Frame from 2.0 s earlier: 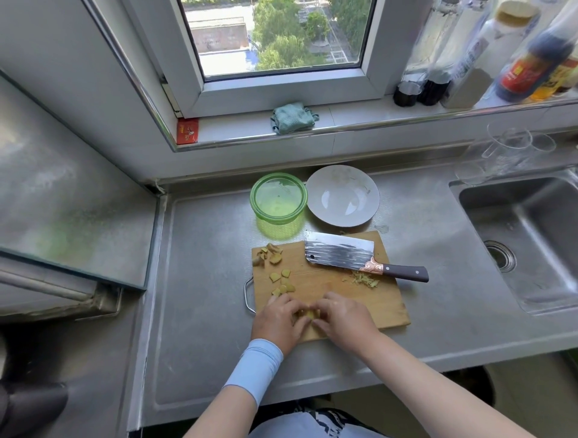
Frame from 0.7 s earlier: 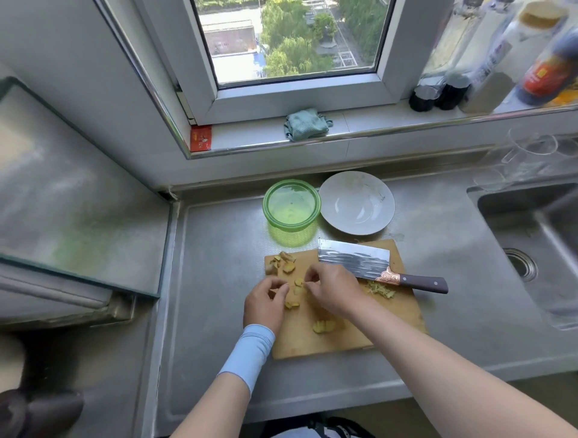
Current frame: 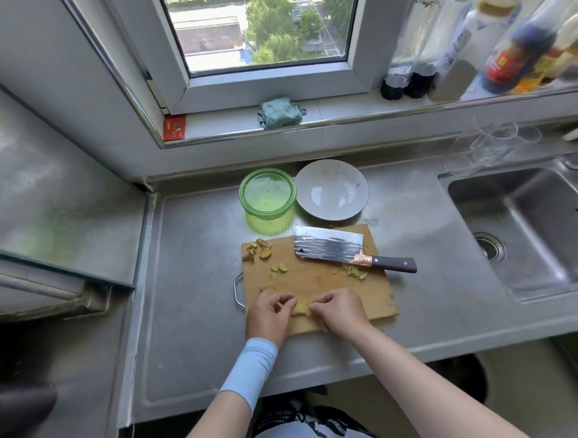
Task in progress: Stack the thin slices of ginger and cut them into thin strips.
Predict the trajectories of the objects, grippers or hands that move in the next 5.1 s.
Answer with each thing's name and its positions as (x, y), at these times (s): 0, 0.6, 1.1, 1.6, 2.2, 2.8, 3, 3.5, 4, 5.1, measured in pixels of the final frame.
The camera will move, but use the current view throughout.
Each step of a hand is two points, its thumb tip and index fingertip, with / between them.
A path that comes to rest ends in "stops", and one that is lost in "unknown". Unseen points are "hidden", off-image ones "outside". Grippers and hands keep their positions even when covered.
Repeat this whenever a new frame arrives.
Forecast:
left hand: (295, 302)/(297, 300) (302, 296)/(304, 297) (310, 311)/(306, 294) (309, 309)/(307, 298) (309, 312)/(306, 300) (309, 311)/(305, 300) (308, 312)/(304, 303) (308, 313)/(305, 303) (260, 288)/(260, 275) (297, 283)/(296, 283)
right hand: (309, 306)/(313, 309) (302, 294)/(306, 298) (317, 305)/(321, 306) (323, 298)/(328, 304) (315, 307)/(309, 296) (315, 302)/(319, 306) (315, 300)/(320, 305) (311, 299)/(311, 298) (289, 267)/(283, 258) (319, 301)/(322, 302)

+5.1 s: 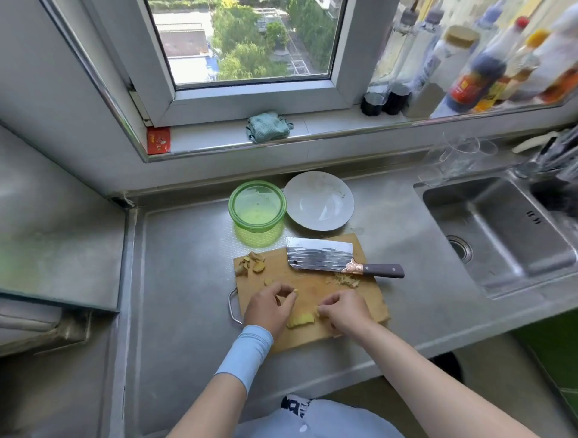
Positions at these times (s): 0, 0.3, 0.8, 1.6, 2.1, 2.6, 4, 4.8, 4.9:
left hand: (296, 295)/(295, 295) (298, 304)/(299, 305) (313, 307)/(312, 306) (317, 319)/(312, 308) (319, 318)/(310, 303) (257, 287)/(259, 279) (255, 282)/(255, 281) (298, 276)/(300, 269) (306, 276)/(307, 268)
right hand: (317, 311)/(320, 312) (314, 315)/(316, 320) (316, 300)/(314, 302) (320, 307)/(319, 310) (320, 298)/(320, 304) (284, 276)/(284, 272) (279, 279)/(277, 277) (376, 268)/(363, 258) (382, 271)/(363, 262)

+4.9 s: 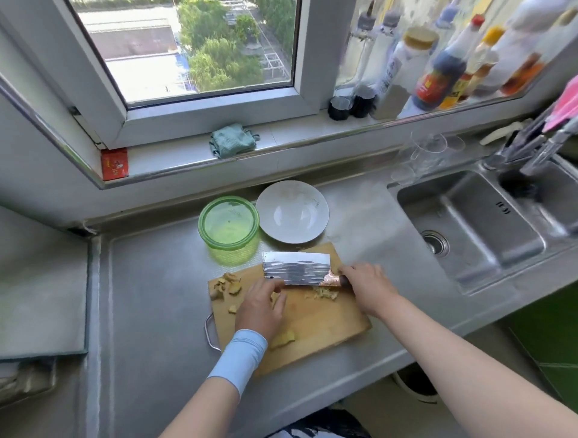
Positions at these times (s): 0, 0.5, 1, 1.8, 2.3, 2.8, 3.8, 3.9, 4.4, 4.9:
cleaver with dark handle: (311, 270) (317, 257) (307, 292) (292, 322) (294, 323) (299, 320) (299, 319) (300, 319) (299, 318) (297, 325)
pile of thin ginger strips: (325, 294) (323, 285) (316, 278) stops
left hand: (283, 295)/(284, 287) (277, 290)/(278, 277) (260, 322)/(264, 317) (276, 336)/(283, 341) (283, 337)/(284, 336) (270, 349)/(292, 337) (271, 357)/(279, 334) (274, 352)/(281, 333) (286, 339)/(291, 333) (284, 336)/(291, 339)
right hand: (359, 282)/(341, 273) (348, 272)/(352, 281) (331, 314)/(325, 300) (307, 354)/(305, 336) (308, 356)/(305, 341) (316, 351)/(313, 343) (318, 349)/(314, 334) (319, 349)/(314, 334) (318, 350)/(313, 336) (317, 354)/(313, 337)

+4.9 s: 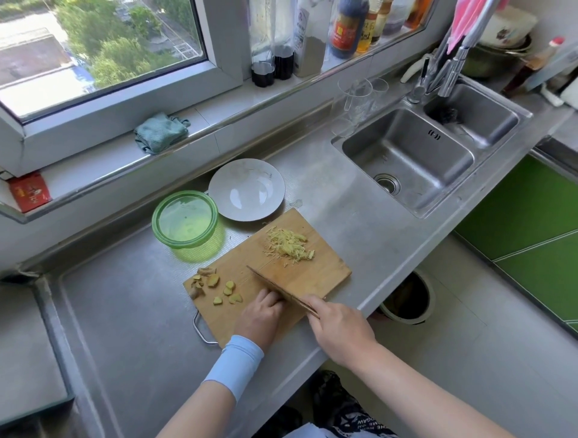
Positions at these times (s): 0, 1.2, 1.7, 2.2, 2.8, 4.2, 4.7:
right hand: (308, 310)/(300, 297) (318, 321)/(310, 306) (319, 319)/(314, 312) (318, 319)/(315, 315) stops

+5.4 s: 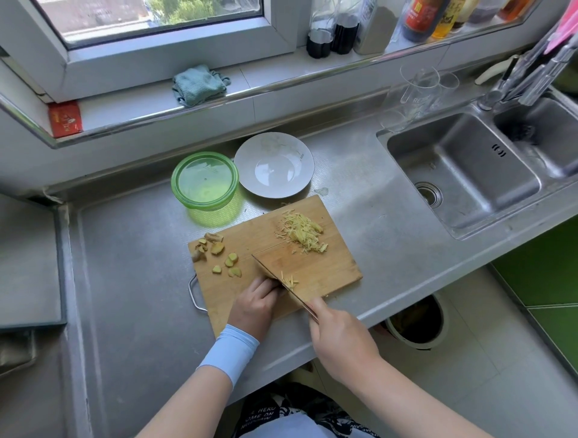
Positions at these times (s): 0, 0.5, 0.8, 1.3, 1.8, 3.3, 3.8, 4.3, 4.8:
right hand: (312, 315)/(314, 317) (311, 314)/(312, 315) (306, 311)/(308, 310) (305, 311)/(306, 308) (306, 312)/(309, 313) (309, 313)/(311, 311) (308, 310)/(312, 313) (315, 319)/(318, 318) (309, 314)/(312, 315)

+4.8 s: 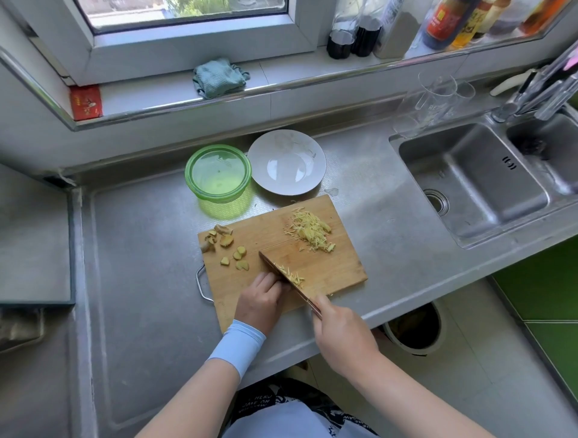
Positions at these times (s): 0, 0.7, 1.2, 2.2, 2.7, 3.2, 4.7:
cleaver with dark handle: (290, 283) (288, 286) (295, 291) (283, 280) (280, 278) (279, 276) (287, 288)
right hand: (314, 311)/(317, 312) (315, 315)/(318, 316) (319, 321)/(323, 322) (308, 308)/(309, 300) (306, 306)/(307, 300) (305, 304)/(306, 295) (313, 316)/(314, 314)

